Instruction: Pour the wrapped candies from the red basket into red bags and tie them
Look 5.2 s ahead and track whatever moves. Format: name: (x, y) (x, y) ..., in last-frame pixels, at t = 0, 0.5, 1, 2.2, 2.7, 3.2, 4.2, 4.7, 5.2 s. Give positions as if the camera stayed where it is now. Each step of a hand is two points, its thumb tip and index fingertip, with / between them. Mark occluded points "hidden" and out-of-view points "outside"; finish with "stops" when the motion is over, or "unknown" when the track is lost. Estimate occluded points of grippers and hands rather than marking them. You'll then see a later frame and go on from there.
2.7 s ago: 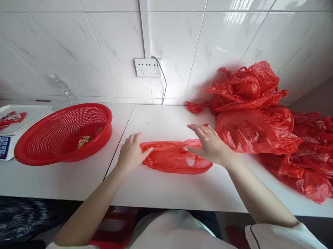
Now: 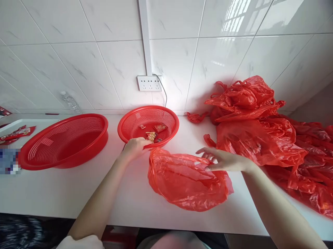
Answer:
red plastic basket: (148, 127) (149, 122) (150, 118) hidden hidden (159, 124) (160, 124) (160, 124) (158, 121)
red plastic bag: (188, 180) (188, 180) (188, 180) (188, 180) (188, 180) (188, 180) (171, 170) (161, 174) (161, 174)
bunch of wrapped candies: (153, 134) (153, 134) (149, 131) (158, 145) (159, 141) (177, 123) hidden (163, 174) (163, 174)
right hand: (205, 166)/(198, 157) (155, 124)/(155, 119) (148, 117)/(153, 110) (156, 151)/(149, 145) (158, 142)/(155, 142) (176, 131)/(172, 130) (164, 182)/(164, 185) (160, 127)/(160, 127) (156, 148)/(155, 144)

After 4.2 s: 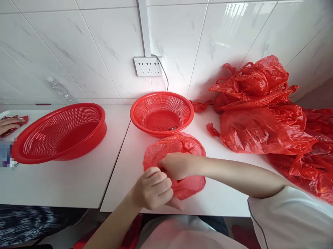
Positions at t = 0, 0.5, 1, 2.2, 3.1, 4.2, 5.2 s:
red plastic basket: (162, 113) (162, 113) (159, 110) (139, 114) stops
red plastic bag: (176, 163) (166, 167) (166, 167) (169, 168) (164, 173) (183, 145) (186, 159)
right hand: (167, 173)/(167, 176) (161, 117)/(161, 116) (157, 138)/(155, 134) (175, 159)/(176, 162) (200, 146)/(193, 145) (188, 142)/(195, 141) (181, 160)/(175, 158)

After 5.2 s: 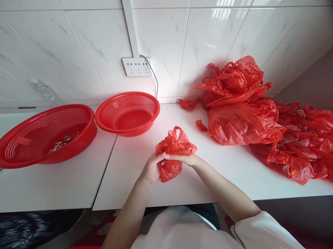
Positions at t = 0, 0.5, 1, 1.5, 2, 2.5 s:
red plastic bag: (173, 154) (169, 160) (167, 165) (164, 163) (165, 157) (157, 156)
left hand: (165, 152)/(167, 152) (155, 145)/(153, 150) (176, 159)/(175, 155) (164, 142)/(171, 155) (166, 151)/(169, 149) unknown
right hand: (168, 155)/(163, 153) (183, 135)/(179, 140) (162, 152)/(155, 152) (179, 140)/(175, 139) (179, 155)/(167, 140) (171, 151)/(163, 139)

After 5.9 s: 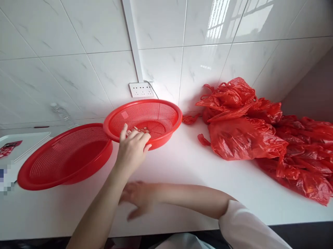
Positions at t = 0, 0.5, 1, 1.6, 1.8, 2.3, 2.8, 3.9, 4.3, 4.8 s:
red plastic basket: (143, 124) (150, 137) (150, 131) (151, 130) (151, 130) (151, 130) (151, 130) (151, 130) (149, 131) (149, 116)
red plastic bag: (189, 119) (189, 119) (183, 118) (181, 142) (181, 143) (175, 158) (181, 165) (169, 175) (174, 176) (174, 176)
bunch of wrapped candies: (138, 131) (147, 139) (147, 139) (147, 139) (147, 139) (147, 139) (147, 139) (147, 139) (147, 139) (147, 133)
left hand: (148, 144)/(150, 141) (148, 160)/(152, 159) (152, 154)/(150, 141) (172, 146)/(176, 142) (158, 146)/(162, 138) (148, 156)/(148, 155) (179, 186)/(185, 185) (159, 163)/(151, 169) (137, 143)/(140, 146) (144, 149)/(144, 142)
right hand: (127, 221)/(117, 209) (190, 118)/(189, 119) (184, 119)/(186, 117) (184, 145)/(186, 155) (196, 138)/(197, 144) (205, 148)/(202, 142) (184, 166)/(185, 170) (170, 176)/(166, 174) (167, 151)/(163, 153) (164, 143)/(156, 133)

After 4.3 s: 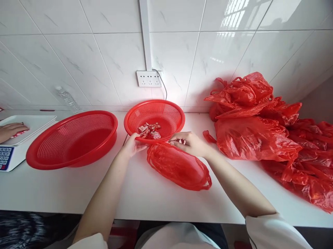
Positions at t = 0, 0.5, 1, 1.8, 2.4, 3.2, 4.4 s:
red plastic basket: (155, 122) (156, 106) (170, 116) (174, 119) (175, 119) (167, 115) (162, 113)
bunch of wrapped candies: (149, 131) (152, 123) (157, 131) (162, 136) (163, 142) (183, 140) (177, 173)
left hand: (142, 133)/(144, 137) (148, 139)/(148, 132) (154, 145)/(155, 141) (155, 145)/(157, 141) (155, 145)/(157, 140) (154, 142)/(155, 139) (153, 142)/(151, 137)
right hand: (173, 143)/(169, 145) (169, 135)/(161, 124) (165, 139)/(153, 127) (171, 148)/(156, 128) (166, 146)/(160, 145) (179, 143)/(177, 141) (171, 155)/(164, 156)

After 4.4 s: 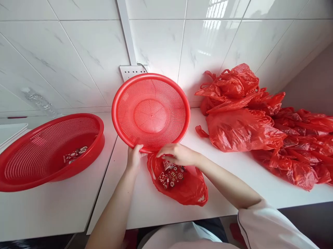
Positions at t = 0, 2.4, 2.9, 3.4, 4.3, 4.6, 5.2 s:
red plastic basket: (52, 151) (126, 98) (132, 122) stops
red plastic basket: (151, 113) (29, 163) (41, 164) stops
red plastic bag: (178, 180) (178, 180) (178, 180) (179, 163) (177, 161) (178, 153) (177, 160)
bunch of wrapped candies: (171, 175) (171, 175) (171, 175) (171, 175) (173, 156) hidden hidden
left hand: (144, 145)/(142, 139) (127, 122)/(130, 116) (135, 145)/(142, 138) (151, 157)/(150, 159) (160, 176)/(157, 166) (157, 154)/(152, 155) (174, 164)/(167, 151)
right hand: (165, 158)/(157, 160) (107, 177)/(97, 169) (203, 223)/(182, 194) (210, 162)/(201, 163) (201, 155)/(193, 145) (192, 140)/(189, 138) (173, 151)/(170, 147)

